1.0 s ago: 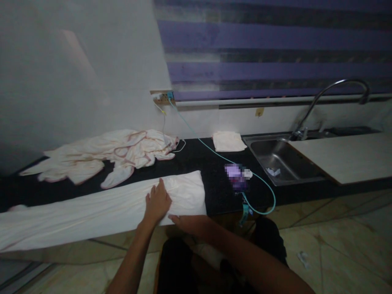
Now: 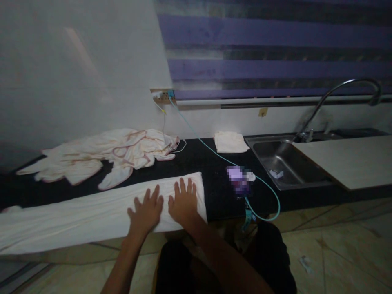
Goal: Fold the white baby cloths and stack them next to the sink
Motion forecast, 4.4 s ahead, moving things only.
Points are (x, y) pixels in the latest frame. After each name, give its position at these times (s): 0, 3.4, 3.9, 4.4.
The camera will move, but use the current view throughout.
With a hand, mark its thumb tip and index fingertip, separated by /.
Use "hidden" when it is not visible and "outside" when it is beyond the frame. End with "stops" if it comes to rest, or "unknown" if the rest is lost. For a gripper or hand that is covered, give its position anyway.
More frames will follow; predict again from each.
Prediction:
white baby cloth with pink trim: (107, 214) (142, 201) (133, 204) (122, 208)
right hand: (169, 197)/(176, 182) (202, 208)/(199, 186) (199, 206)/(191, 191) (198, 213)/(188, 196)

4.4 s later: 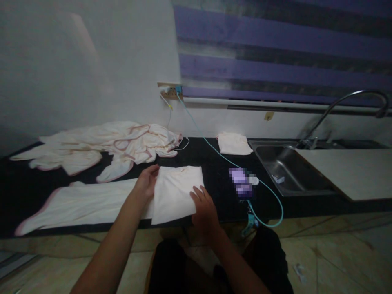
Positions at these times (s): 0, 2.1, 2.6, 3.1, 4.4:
white baby cloth with pink trim: (122, 202) (150, 199) (139, 197) (145, 198) hidden
right hand: (199, 213)/(190, 194) (201, 190)/(201, 176) (217, 204)/(222, 203) (219, 204)/(218, 200) unknown

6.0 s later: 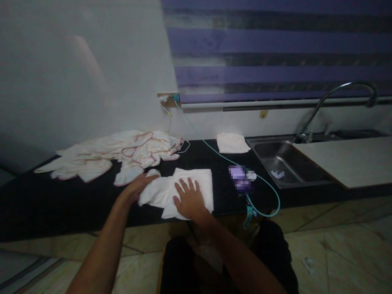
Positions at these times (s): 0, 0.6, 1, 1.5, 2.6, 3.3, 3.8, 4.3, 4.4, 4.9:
white baby cloth with pink trim: (178, 190) (189, 193) (195, 189) (198, 201) (199, 197) (203, 197) (199, 207) (196, 229) (196, 233) (211, 252)
left hand: (161, 178)/(157, 180) (192, 179)/(191, 181) (195, 192)/(201, 183) (184, 192)/(181, 184) (184, 228)/(180, 217) (172, 220)/(186, 193) (175, 236)/(183, 210) (177, 244)/(178, 234) (178, 245)/(177, 229) (203, 249)/(194, 230)
right hand: (174, 199)/(176, 185) (177, 201)/(179, 181) (196, 194)/(194, 193) (206, 197)/(203, 195) (192, 235)/(189, 206) (195, 218)/(191, 204) (205, 223)/(196, 219) (216, 231)/(205, 220) (216, 231)/(207, 221) (228, 242)/(228, 228)

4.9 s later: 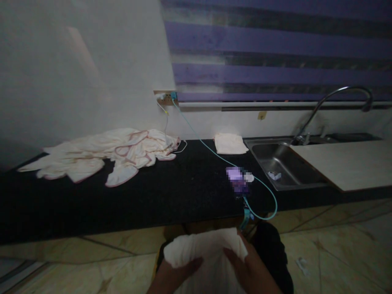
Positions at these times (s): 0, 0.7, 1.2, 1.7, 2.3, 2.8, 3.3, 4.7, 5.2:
white baby cloth with pink trim: (207, 257) (228, 231) (237, 156) (229, 141) stops
left hand: (199, 254)/(190, 233) (214, 232)/(209, 222) (232, 140)/(231, 142) unknown
right hand: (225, 247)/(225, 232) (246, 225)/(244, 229) (242, 137)/(241, 141) (234, 133)/(238, 130) (227, 139)/(227, 134) (226, 139)/(227, 134) (227, 139)/(227, 134) (227, 139)/(227, 135) (212, 187)/(209, 175)

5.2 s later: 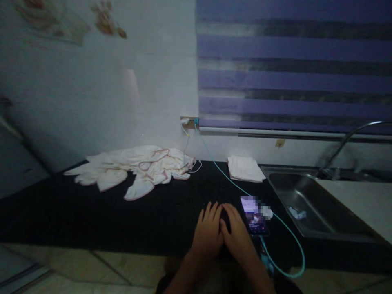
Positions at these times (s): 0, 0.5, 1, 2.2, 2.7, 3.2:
white baby cloth with pink trim: hidden hidden hidden (161, 157) (145, 120) hidden
left hand: (219, 220)/(221, 205) (210, 243)/(211, 225) (165, 194)/(157, 190) (158, 131)/(156, 136) (93, 32)/(120, 46) unknown
right hand: (225, 216)/(223, 201) (211, 238)/(214, 220) (212, 236)/(214, 219) (210, 236)/(212, 220) (211, 236)/(212, 220) (212, 241)/(212, 223)

